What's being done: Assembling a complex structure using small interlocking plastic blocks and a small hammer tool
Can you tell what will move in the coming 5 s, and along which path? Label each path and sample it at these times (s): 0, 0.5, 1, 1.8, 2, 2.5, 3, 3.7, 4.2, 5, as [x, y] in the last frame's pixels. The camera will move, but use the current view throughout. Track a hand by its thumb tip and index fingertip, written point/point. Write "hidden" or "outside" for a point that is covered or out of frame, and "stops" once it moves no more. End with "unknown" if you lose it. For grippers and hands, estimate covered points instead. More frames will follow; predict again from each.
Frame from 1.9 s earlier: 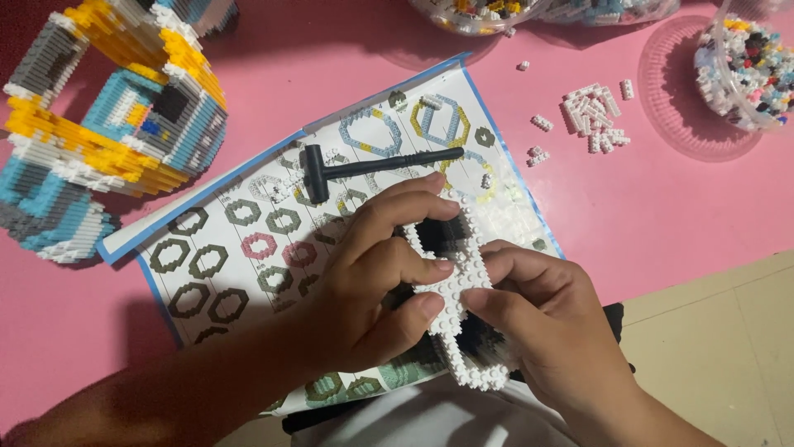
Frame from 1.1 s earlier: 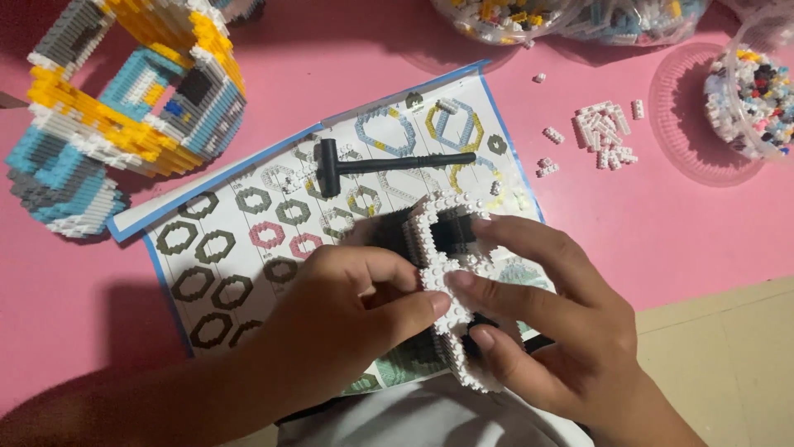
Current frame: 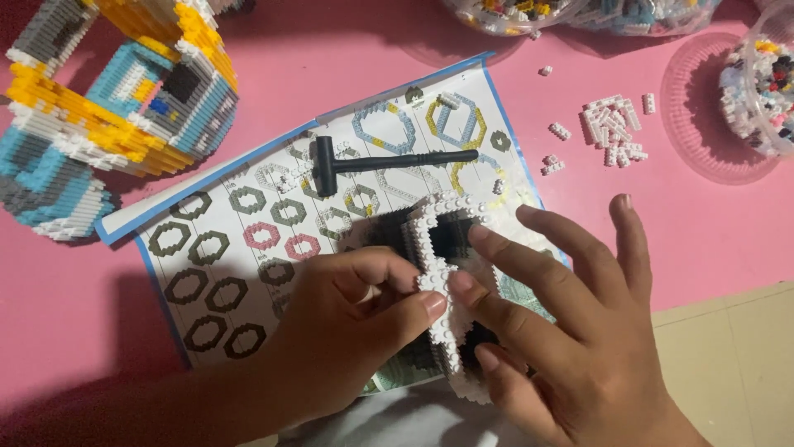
white and black block assembly: [447, 292] [464, 296] [466, 295] [458, 292] [458, 291] [461, 295] [460, 295] [471, 292] stops
left hand: [437, 300]/[409, 322] [442, 303]/[410, 329] [442, 300]/[404, 327] [444, 321]/[402, 330] [442, 320]/[397, 331] [444, 332]/[396, 334] [442, 346]/[402, 335] [463, 407]/[476, 318] [462, 397]/[476, 316] [462, 404]/[492, 331]
right hand: [487, 345]/[458, 288] [564, 322]/[521, 268] [533, 295]/[493, 261] [524, 408]/[483, 316] [508, 424]/[468, 314] [552, 382]/[528, 294] [528, 340]/[497, 299] [499, 345]/[496, 306] [542, 298]/[517, 263] [507, 334]/[507, 322]

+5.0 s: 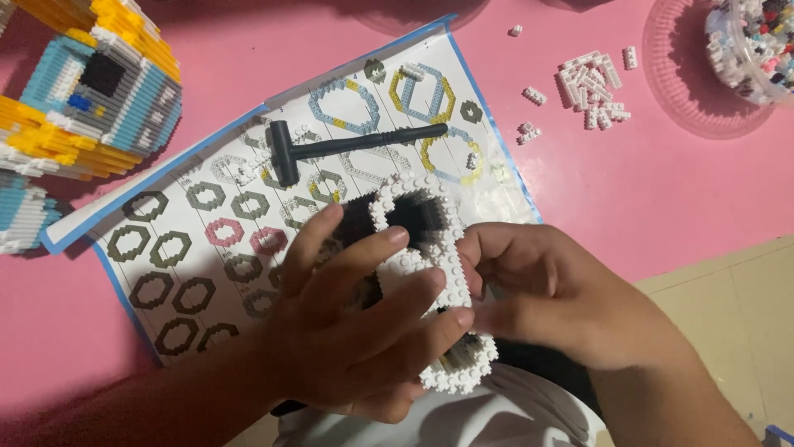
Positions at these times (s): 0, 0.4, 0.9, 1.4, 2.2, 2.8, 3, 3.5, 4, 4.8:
white and black block assembly: [434, 278] [431, 276] [431, 278] [399, 259] [356, 257] [367, 250] [368, 248] [369, 249] [370, 247] [377, 239]
left hand: [418, 396]/[454, 316] [416, 379]/[465, 321] [418, 388]/[463, 318] [378, 387]/[411, 306] [314, 352]/[352, 289] [343, 347]/[363, 289] [356, 331]/[358, 303] [351, 316]/[353, 304] [342, 330]/[357, 279] [366, 285]/[356, 284]
right hand: [471, 317]/[471, 304] [451, 268]/[473, 303] [455, 262]/[496, 301] [443, 267]/[443, 287] [387, 291]/[390, 231] [395, 249]/[401, 226] [393, 234]/[401, 226] [394, 233]/[403, 227] [400, 229]/[405, 230] [398, 248]/[406, 229]

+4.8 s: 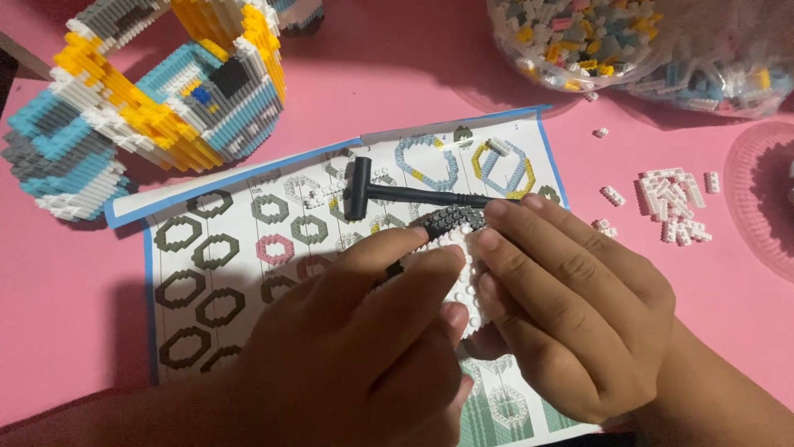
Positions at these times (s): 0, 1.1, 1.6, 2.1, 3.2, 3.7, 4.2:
white and black block assembly: [460, 288] [460, 290] [459, 289] [459, 281] [438, 281] stops
small black hammer: [419, 196] [419, 196] [419, 196] [419, 196] [494, 164] [714, 197] hidden
left hand: [444, 337]/[425, 334] [444, 337]/[406, 360] [447, 350]/[429, 334] [446, 336]/[443, 309] [390, 315]/[402, 214] [400, 304]/[398, 213] [411, 289]/[380, 184]
right hand: [479, 305]/[490, 287] [478, 313]/[490, 284] [472, 334]/[490, 285] [470, 344]/[492, 291] [573, 168]/[556, 143] [642, 165]/[624, 188] [612, 168]/[594, 194]

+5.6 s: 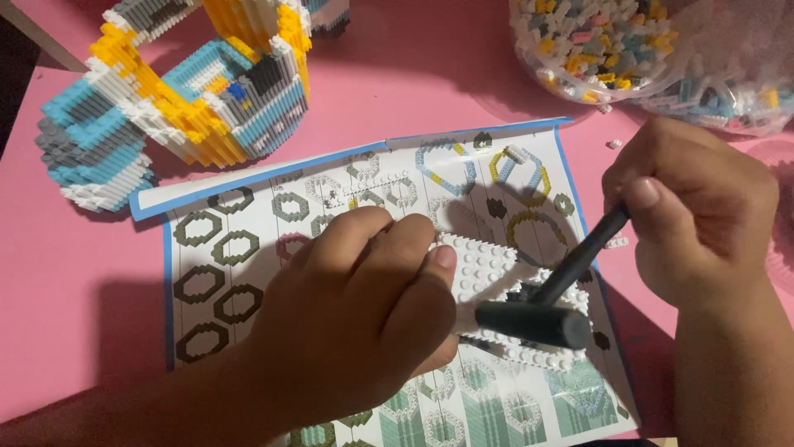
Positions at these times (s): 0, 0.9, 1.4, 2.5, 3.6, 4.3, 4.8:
white and black block assembly: [481, 283] [482, 293] [483, 291] [472, 296] [483, 301] [480, 294] [470, 296]
small black hammer: [573, 266] [768, 128] [614, 284] [602, 259] [585, 116] [501, 163] [523, 165]
left hand: [439, 315]/[435, 268] [436, 311]/[437, 266] [444, 311]/[435, 270] [427, 342]/[433, 222] [436, 340]/[457, 236] [432, 293]/[472, 267] [413, 264]/[480, 261]
right hand: [649, 166]/[617, 207] [752, 92]/[711, 161] [624, 183]/[596, 220] [650, 170]/[611, 206] [654, 125]/[626, 161] [542, 180]/[556, 172] [572, 324]/[512, 281]

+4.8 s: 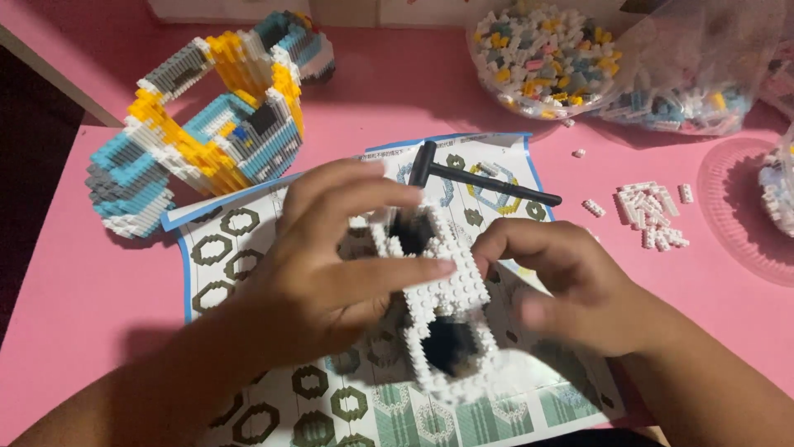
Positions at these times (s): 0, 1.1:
white and black block assembly: [434, 291] [446, 279]
left hand: [387, 268]/[438, 259] [415, 310]/[433, 308]
right hand: [514, 306]/[475, 278] [485, 285]/[493, 292]

